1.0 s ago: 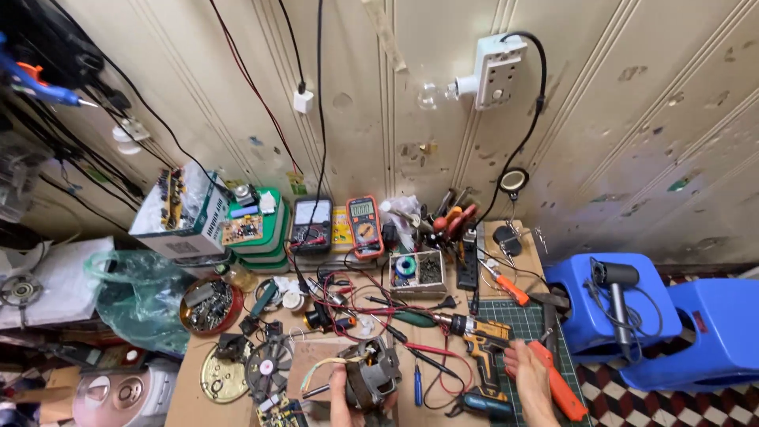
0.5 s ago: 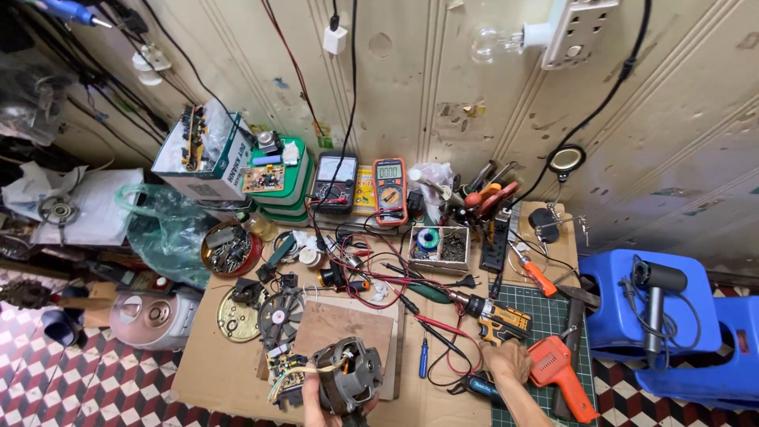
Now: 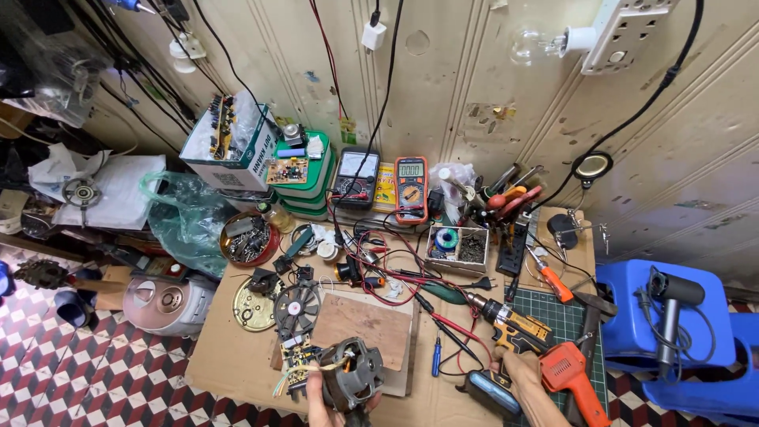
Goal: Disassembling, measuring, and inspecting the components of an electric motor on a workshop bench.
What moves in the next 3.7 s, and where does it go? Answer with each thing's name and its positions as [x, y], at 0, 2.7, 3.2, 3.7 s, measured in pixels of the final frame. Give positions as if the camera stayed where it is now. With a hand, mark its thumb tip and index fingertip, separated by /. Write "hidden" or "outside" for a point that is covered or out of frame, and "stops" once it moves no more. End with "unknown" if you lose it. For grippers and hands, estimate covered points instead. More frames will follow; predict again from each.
grey electric motor: [350, 372] [321, 376] [328, 384] [321, 383]
yellow and black cordless drill: [517, 332] hidden [496, 372] [476, 375]
left hand: [314, 372]/[340, 355] [276, 377]/[313, 355] [286, 370]/[330, 368] [273, 375]/[322, 368]

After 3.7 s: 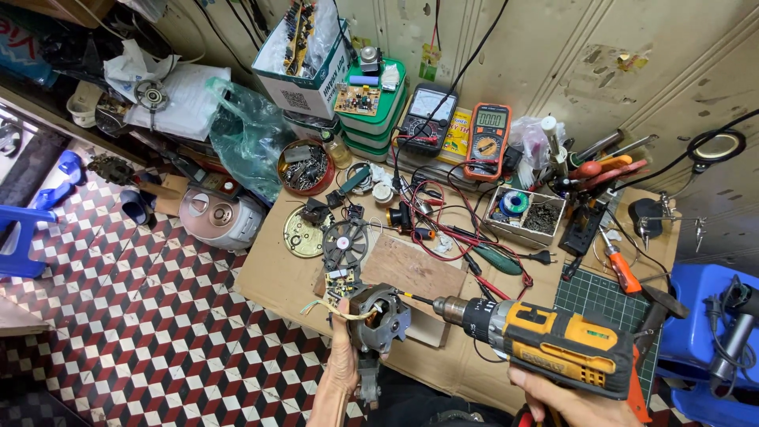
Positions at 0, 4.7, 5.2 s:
grey electric motor: [379, 317] [389, 290] [391, 288]
left hand: [336, 300]/[379, 303] [349, 278]/[393, 282] [350, 278]/[396, 281]

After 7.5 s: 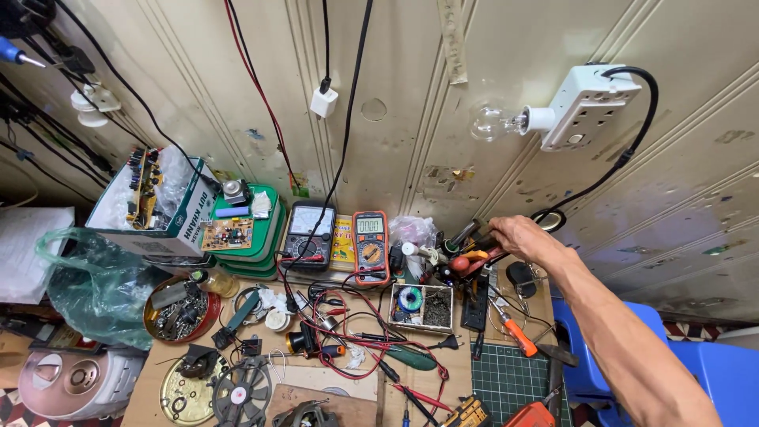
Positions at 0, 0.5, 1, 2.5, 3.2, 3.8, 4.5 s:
grey electric motor: hidden hidden outside [311, 422] [308, 425] [309, 423] [313, 418]
white measuring strip: hidden [486, 234] [541, 226] outside outside outside outside
right hand: [494, 235]/[492, 233] [501, 229]/[495, 230] [573, 244]/[588, 249] outside outside outside outside/[330, 417]

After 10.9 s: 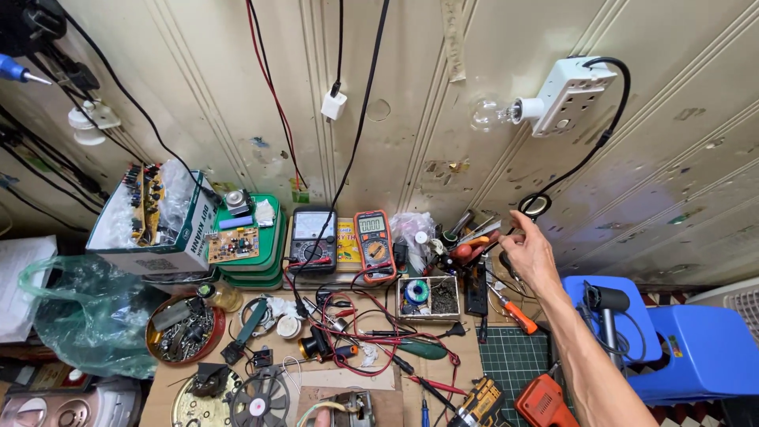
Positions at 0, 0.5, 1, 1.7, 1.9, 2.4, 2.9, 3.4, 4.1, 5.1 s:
grey electric motor: hidden [340, 424] outside outside outside outside outside outside outside outside
right hand: [505, 238]/[516, 211] outside/[401, 398] outside outside outside outside outside outside outside outside

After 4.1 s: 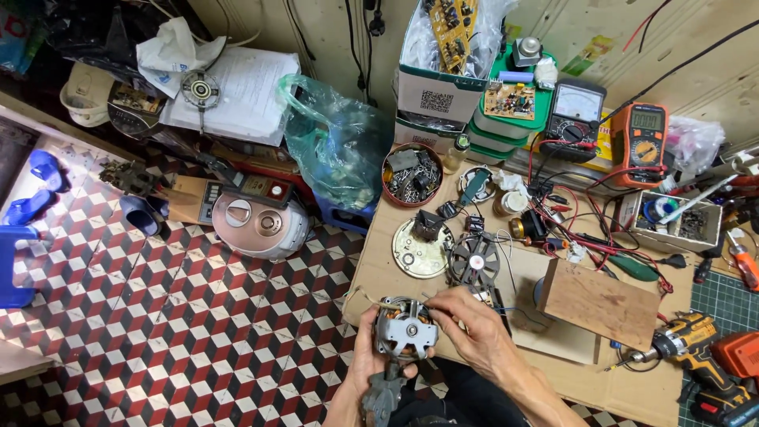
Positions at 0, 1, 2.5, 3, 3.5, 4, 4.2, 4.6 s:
grey electric motor: [406, 331] [389, 344] [655, 336] [667, 323] [673, 315] [679, 314] [691, 315] [668, 315]
left hand: [370, 305]/[412, 313] [354, 321]/[390, 327] [677, 322]/[640, 304] [691, 308]/[655, 296] [683, 291]/[643, 289] [678, 286]/[634, 279] [697, 289]/[645, 277] [681, 286]/[613, 269]
right hand: [439, 317]/[433, 302] [442, 287]/[441, 282] [677, 346]/[634, 309] [672, 329]/[640, 303] [686, 312]/[647, 291] [692, 311]/[655, 294] [711, 306]/[656, 300] [685, 308]/[645, 298]

